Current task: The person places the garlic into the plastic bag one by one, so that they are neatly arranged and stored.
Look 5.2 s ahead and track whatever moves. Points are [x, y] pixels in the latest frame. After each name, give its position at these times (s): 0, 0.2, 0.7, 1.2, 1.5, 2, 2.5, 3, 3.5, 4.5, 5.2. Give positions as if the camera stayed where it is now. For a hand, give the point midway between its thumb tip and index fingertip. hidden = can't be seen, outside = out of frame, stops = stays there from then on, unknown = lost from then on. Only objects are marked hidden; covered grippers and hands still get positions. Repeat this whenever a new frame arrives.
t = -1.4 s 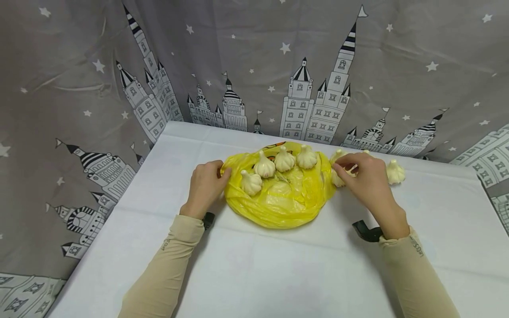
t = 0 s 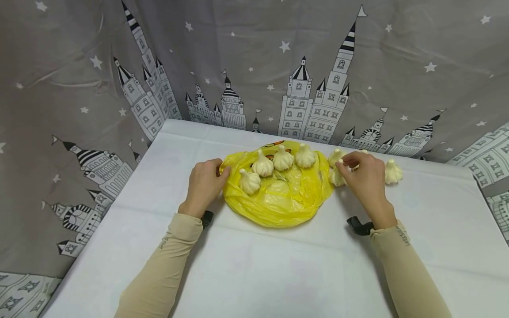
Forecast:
white garlic bulb: [338, 175] [339, 173] [337, 171] [319, 173] [303, 178] [284, 176] [279, 184] [278, 186] [281, 191] [278, 188] [277, 188]
right hand: [330, 162] [333, 159] [331, 158] [311, 160] [296, 166] [275, 165] [268, 173] [267, 173] [271, 176] stops

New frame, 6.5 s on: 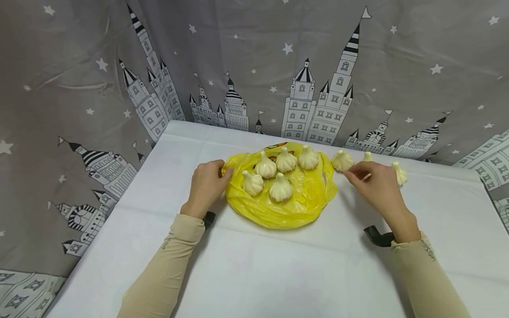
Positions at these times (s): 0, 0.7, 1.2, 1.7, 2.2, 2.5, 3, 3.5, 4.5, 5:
white garlic bulb: [398, 174] [398, 174] [391, 176] [393, 175] [393, 170] [382, 170] [341, 174] [311, 173] [296, 175] [297, 175]
right hand: [336, 173] [392, 157] [383, 164] [387, 162] [389, 155] [376, 155] [332, 160] [299, 163] [288, 163] [290, 167]

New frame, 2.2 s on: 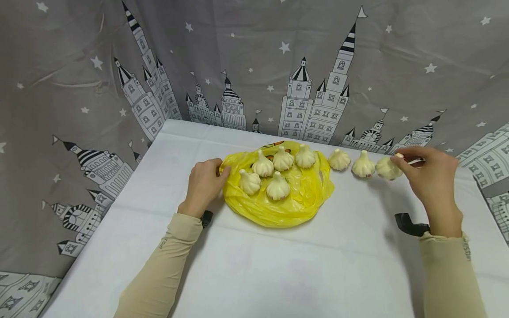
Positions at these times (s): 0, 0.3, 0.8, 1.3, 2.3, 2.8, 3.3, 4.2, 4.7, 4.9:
white garlic bulb: [389, 168] [378, 168] [338, 172] [308, 172] [294, 174] stops
right hand: [385, 154] [372, 154] [328, 159] [296, 161] [286, 162] [287, 166] [289, 175] [301, 163] [332, 160] [354, 161]

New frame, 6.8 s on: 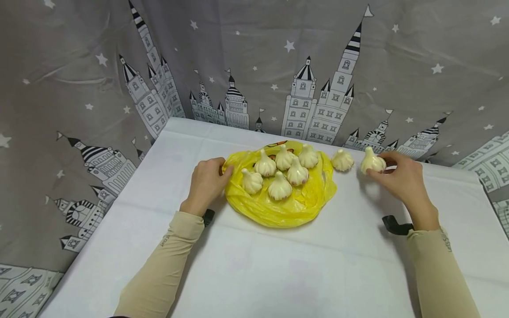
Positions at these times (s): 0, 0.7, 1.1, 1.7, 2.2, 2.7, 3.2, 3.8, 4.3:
white garlic bulb: [372, 163] [333, 167] [322, 175] stops
right hand: [361, 164] [323, 169] [313, 179] [313, 176] [331, 164] [355, 158] [345, 153] [327, 153] [332, 153]

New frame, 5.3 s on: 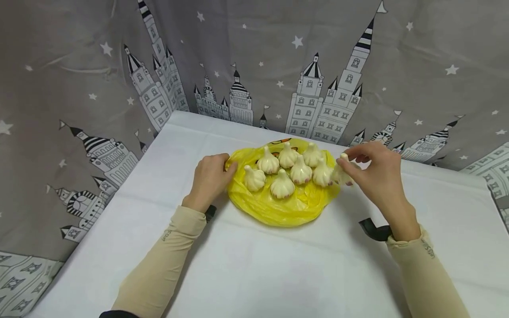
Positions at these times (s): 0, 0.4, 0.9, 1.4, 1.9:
white garlic bulb: [343, 172] [321, 183] [307, 192] [302, 199] [300, 197]
right hand: [332, 157] [311, 169] [298, 182] [290, 189] [289, 185]

